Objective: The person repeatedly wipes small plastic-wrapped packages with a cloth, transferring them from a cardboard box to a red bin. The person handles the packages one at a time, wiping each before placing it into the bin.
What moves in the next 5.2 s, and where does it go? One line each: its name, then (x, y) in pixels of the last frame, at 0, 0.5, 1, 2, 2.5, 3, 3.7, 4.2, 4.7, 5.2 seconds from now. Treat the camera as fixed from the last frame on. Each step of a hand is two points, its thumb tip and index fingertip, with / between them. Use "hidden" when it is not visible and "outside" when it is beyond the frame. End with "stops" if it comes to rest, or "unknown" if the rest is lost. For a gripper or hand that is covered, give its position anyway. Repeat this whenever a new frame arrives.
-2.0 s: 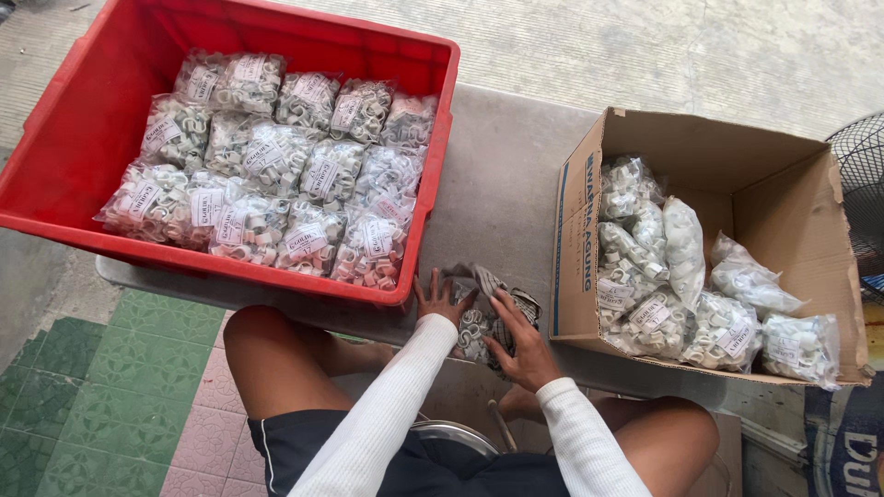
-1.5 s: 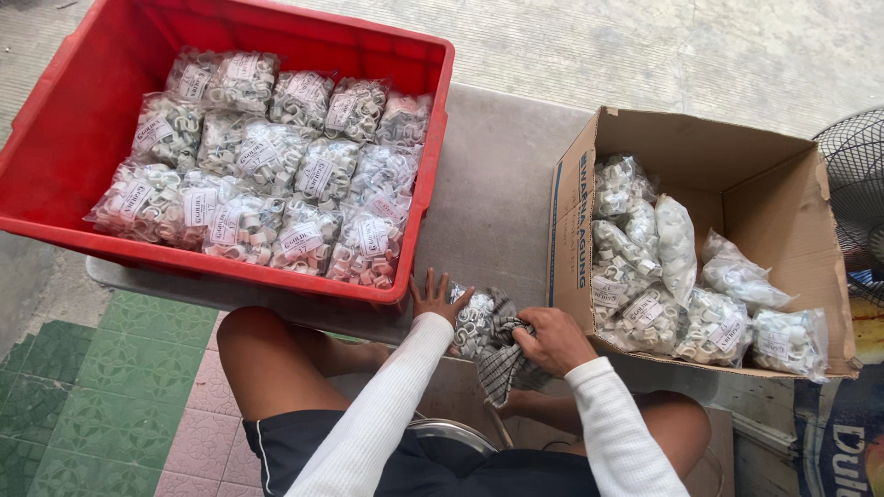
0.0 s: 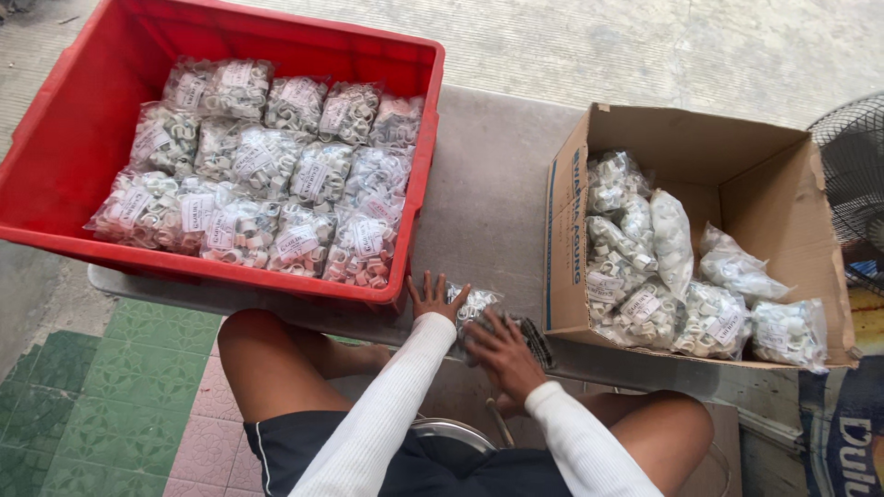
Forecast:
checkered cloth: (522, 341) (520, 337) (500, 349) (499, 355) (509, 332) (497, 352) (505, 355) (493, 379) (478, 364) (484, 355)
right hand: (475, 358)/(465, 347) (478, 346)/(466, 327) (495, 317)/(489, 296) (496, 329)/(490, 309) (475, 343)/(459, 326) (475, 346)/(461, 334) (519, 328)/(516, 321) (469, 363)/(477, 351) (472, 337)/(470, 312) (487, 321)/(493, 297)

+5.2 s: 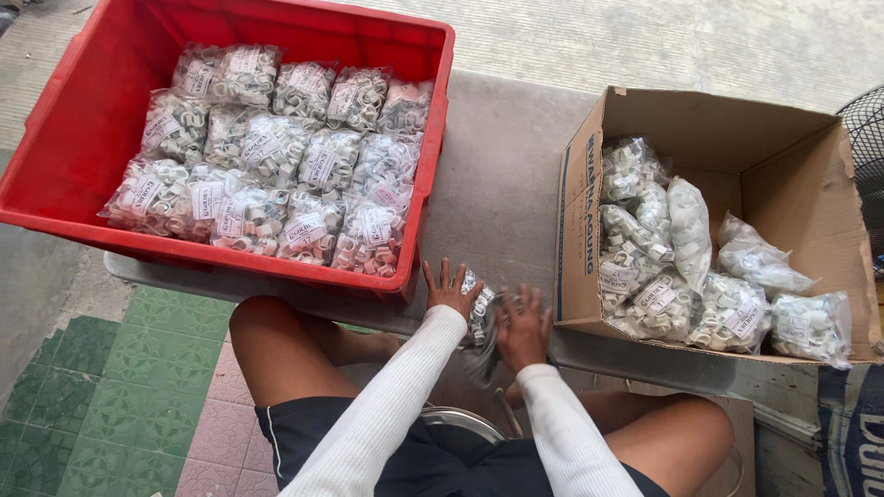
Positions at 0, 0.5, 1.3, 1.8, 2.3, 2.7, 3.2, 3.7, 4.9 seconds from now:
checkered cloth: (492, 345) (496, 339) (495, 343) (487, 351) (487, 344) (516, 329) (521, 319) (504, 318) (493, 323)
left hand: (467, 307)/(484, 286) (471, 314)/(482, 285) (469, 327)/(479, 285) (472, 325)/(481, 286) (470, 331)/(477, 284) (462, 298)/(482, 280) (462, 320)/(476, 278) (457, 303)/(473, 290) (454, 304)/(472, 288)
right hand: (496, 312)/(502, 287) (495, 311)/(521, 284) (505, 312)/(512, 288) (497, 317)/(501, 291) (470, 367)/(507, 299) (508, 332)/(525, 295) (522, 306)/(543, 283) (501, 305)/(513, 293) (498, 319)/(497, 303)

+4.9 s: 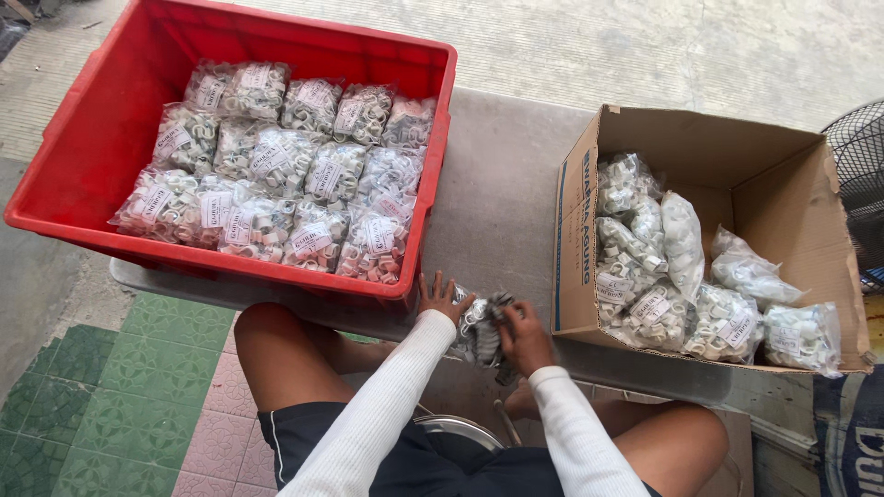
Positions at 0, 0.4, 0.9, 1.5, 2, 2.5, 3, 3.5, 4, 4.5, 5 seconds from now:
checkered cloth: (495, 331) (523, 332) stops
clear bag of white clips: (468, 323) (469, 328) (499, 305) (478, 318) (468, 315) (487, 286) (473, 188) (308, 125) (226, 115) (228, 138) (229, 138)
left hand: (456, 312)/(474, 297) (461, 309)/(470, 289) (511, 266)/(468, 268) (463, 308)/(468, 291) (453, 299)/(466, 285) (465, 293)/(494, 262) (457, 240)/(475, 152) (302, 176)/(312, 97) (224, 160)/(234, 97) (250, 180)/(242, 133) (262, 177)/(238, 134)
right hand: (500, 327)/(498, 311) (469, 378)/(472, 312) (503, 302)/(512, 284) (486, 356)/(480, 295) (474, 352)/(471, 286) (496, 322)/(497, 263) (481, 229)/(485, 160) (315, 162)/(309, 92) (230, 152)/(235, 90) (236, 163)/(236, 128) (245, 174)/(245, 134)

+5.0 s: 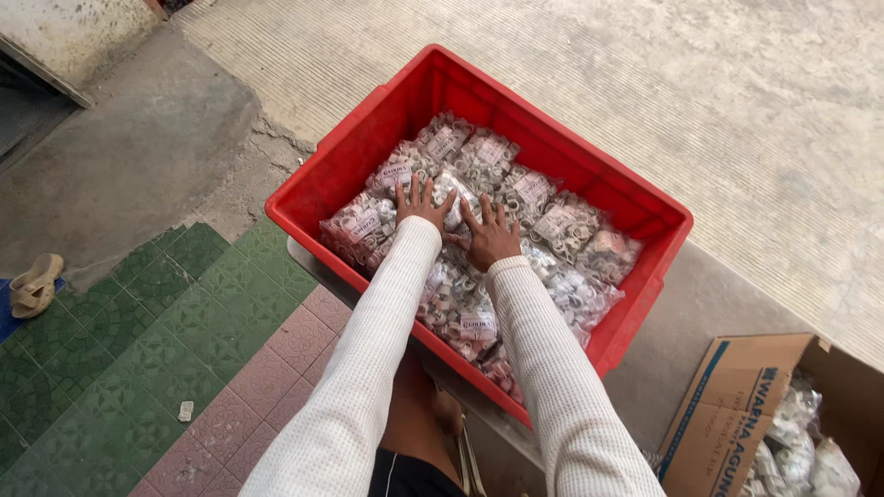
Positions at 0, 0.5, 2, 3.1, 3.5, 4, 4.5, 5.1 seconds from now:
clear bag of white clips: hidden hidden outside outside (705, 496) (616, 471) (608, 457) (578, 456)
left hand: (456, 240)/(453, 193) (483, 293)/(493, 255) (725, 482)/(712, 475) outside/(869, 494) (710, 491)/(681, 418) (630, 483)/(610, 426) (605, 459)/(577, 422) (588, 427)/(566, 409)
right hand: (448, 238)/(462, 200) (486, 295)/(496, 261) outside outside outside/(711, 477) (618, 469)/(624, 469) (593, 481)/(598, 470) (593, 448)/(594, 439)

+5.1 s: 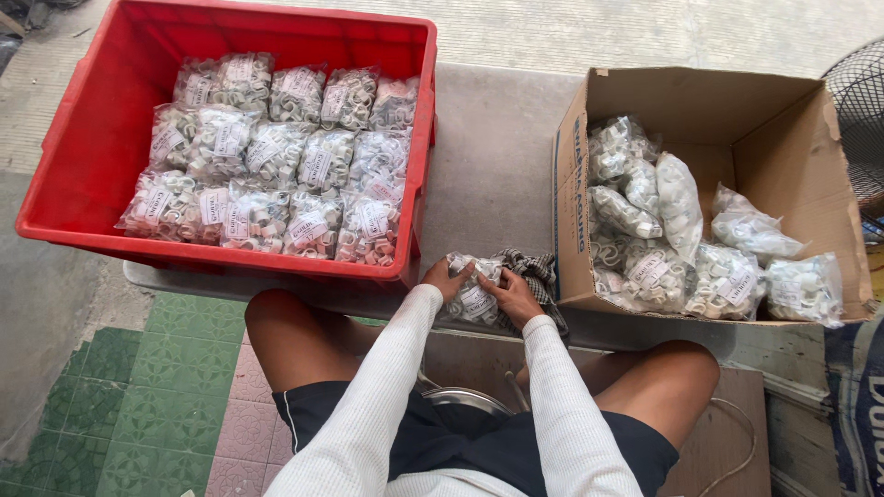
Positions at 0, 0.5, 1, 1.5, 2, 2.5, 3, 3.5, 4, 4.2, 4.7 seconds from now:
checkered cloth: (532, 279) (512, 286) (512, 279) (486, 286) (484, 285) (485, 297) (482, 295) (497, 279) (497, 275) (478, 303) (493, 279)
left hand: (477, 263)/(462, 264) (476, 291)/(458, 250) (470, 322)/(469, 259) (449, 289)/(464, 263) (449, 292)/(464, 263) (450, 286)/(466, 262) (447, 287)/(465, 263) (453, 290)/(467, 260) stops
right hand: (476, 272)/(480, 268) (502, 291)/(522, 251) (512, 281)/(526, 255) (487, 296)/(488, 272) (475, 309)/(466, 289) (455, 335)/(464, 306) (482, 321)/(466, 296) (489, 290)/(499, 259) (483, 284)/(495, 257) (465, 334)/(453, 298) (483, 290)/(486, 265)

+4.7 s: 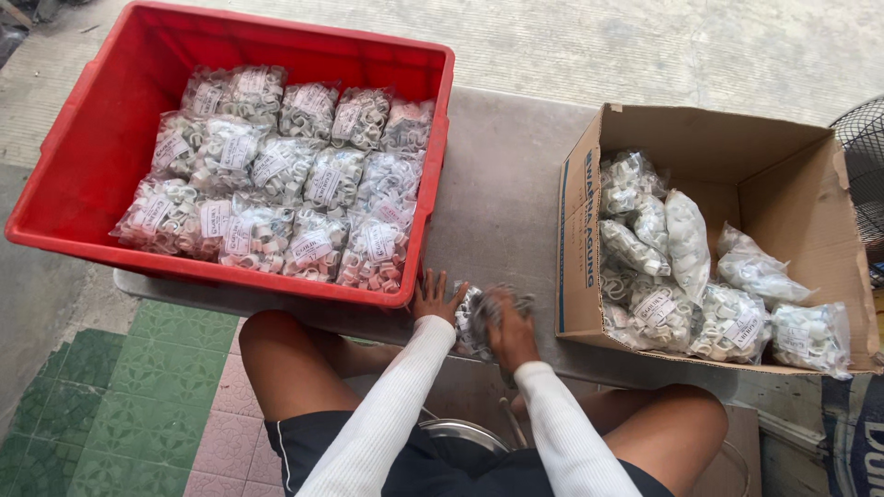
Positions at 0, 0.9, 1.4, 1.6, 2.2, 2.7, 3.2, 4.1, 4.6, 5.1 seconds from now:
checkered cloth: (500, 312) (503, 317) (497, 309) (490, 317) (480, 337) (486, 316) (489, 316) (494, 329) (521, 326) (503, 325)
clear bag of white clips: (471, 318) (472, 314) (468, 322) (469, 310) (481, 303) (470, 310) (472, 299) (469, 301) (481, 310) (474, 315)
left hand: (455, 321)/(471, 286) (453, 311)/(469, 287) (451, 315)/(466, 286) (448, 311)/(465, 285) (448, 311)/(465, 285) (449, 309)/(466, 285) (453, 307)/(466, 288) (453, 310)/(462, 284) (484, 329)/(477, 281) (471, 332)/(466, 287)
right hand: (487, 319)/(491, 293) (479, 330)/(492, 303) (494, 333)/(494, 293) (487, 352)/(464, 317) (479, 357)/(458, 336) (475, 351)/(459, 324) (480, 353)/(463, 329) (489, 367)/(472, 350) (539, 322)/(534, 311) (492, 331)/(500, 310)

